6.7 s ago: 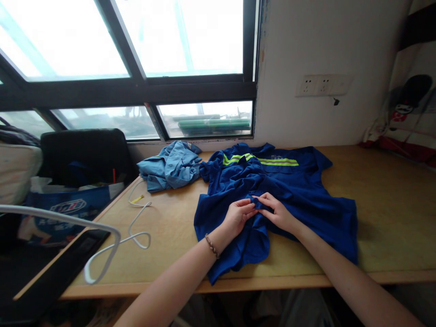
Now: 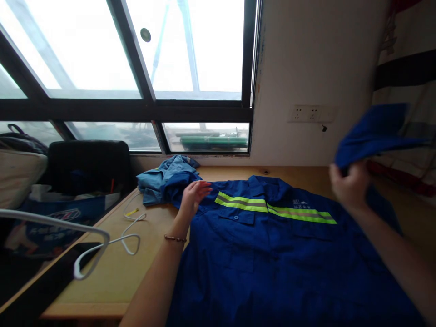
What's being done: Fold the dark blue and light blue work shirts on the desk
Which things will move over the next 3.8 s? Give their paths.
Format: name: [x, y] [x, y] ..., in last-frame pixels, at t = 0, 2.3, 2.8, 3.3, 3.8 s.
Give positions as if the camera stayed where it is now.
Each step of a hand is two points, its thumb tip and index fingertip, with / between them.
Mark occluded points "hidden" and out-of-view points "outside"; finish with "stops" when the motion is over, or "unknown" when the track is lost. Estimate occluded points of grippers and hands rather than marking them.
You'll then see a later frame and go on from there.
dark blue work shirt: [279, 254] [275, 247] [270, 248] [268, 249] [266, 241]
left hand: [199, 183]/[203, 183] [225, 191]/[221, 192] [189, 180]/[184, 171] [167, 156]/[177, 154] [211, 164]/[216, 162]

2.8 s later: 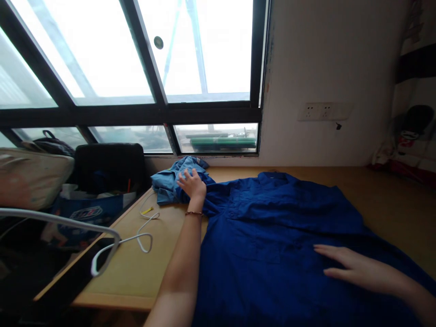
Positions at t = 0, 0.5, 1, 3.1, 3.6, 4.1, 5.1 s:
left hand: [200, 180]/[195, 172] [180, 157]/[189, 155] [223, 164]/[227, 162] [226, 185]/[227, 185] [243, 216]/[240, 205] [228, 213]/[233, 211] [247, 194]/[240, 188]
right hand: [326, 268]/[315, 248] [264, 213]/[256, 196] [242, 196]/[250, 169] [323, 185]/[333, 182] [321, 182]/[322, 189] [337, 193]/[335, 186] unknown

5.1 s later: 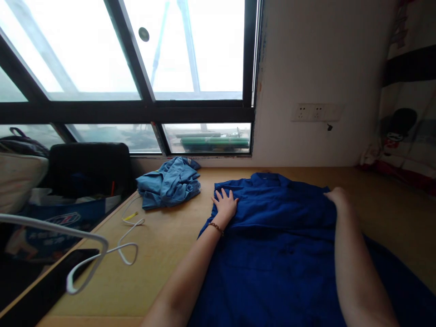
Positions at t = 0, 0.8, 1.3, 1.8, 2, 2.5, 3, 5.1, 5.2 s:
dark blue work shirt: [278, 250] [278, 251] [272, 248] [271, 241] [271, 226] [275, 253] [273, 271] [277, 258] [277, 258]
left hand: [239, 197]/[232, 190] [254, 211]/[249, 199] [226, 194]/[218, 190] [218, 181]/[218, 182] [213, 151]/[211, 149] [185, 224]/[184, 215] [158, 280]/[178, 263] [161, 305]/[192, 273] [161, 304]/[191, 272]

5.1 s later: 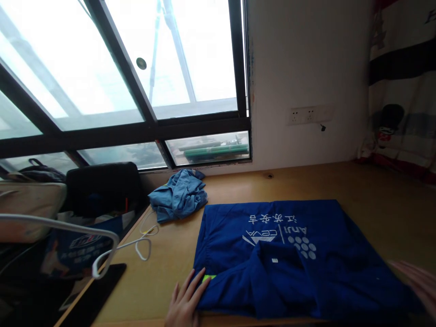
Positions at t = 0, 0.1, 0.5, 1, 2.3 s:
dark blue work shirt: [283, 257] [282, 257] [283, 259] [286, 249] [309, 253]
left hand: [189, 306]/[211, 277] [188, 305]/[210, 276] [209, 320]/[223, 295] [218, 267]/[222, 251] [291, 294]/[286, 266]

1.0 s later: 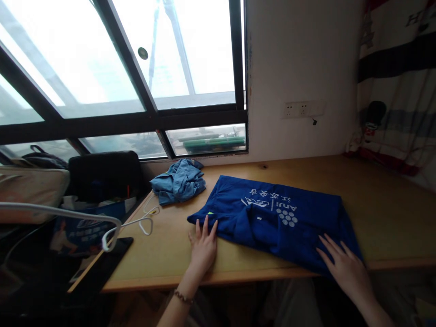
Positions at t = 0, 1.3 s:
dark blue work shirt: [272, 223] [292, 226]
left hand: [214, 237]/[218, 224] [274, 256]/[271, 235]
right hand: [323, 255]/[321, 239] [293, 258]/[296, 242]

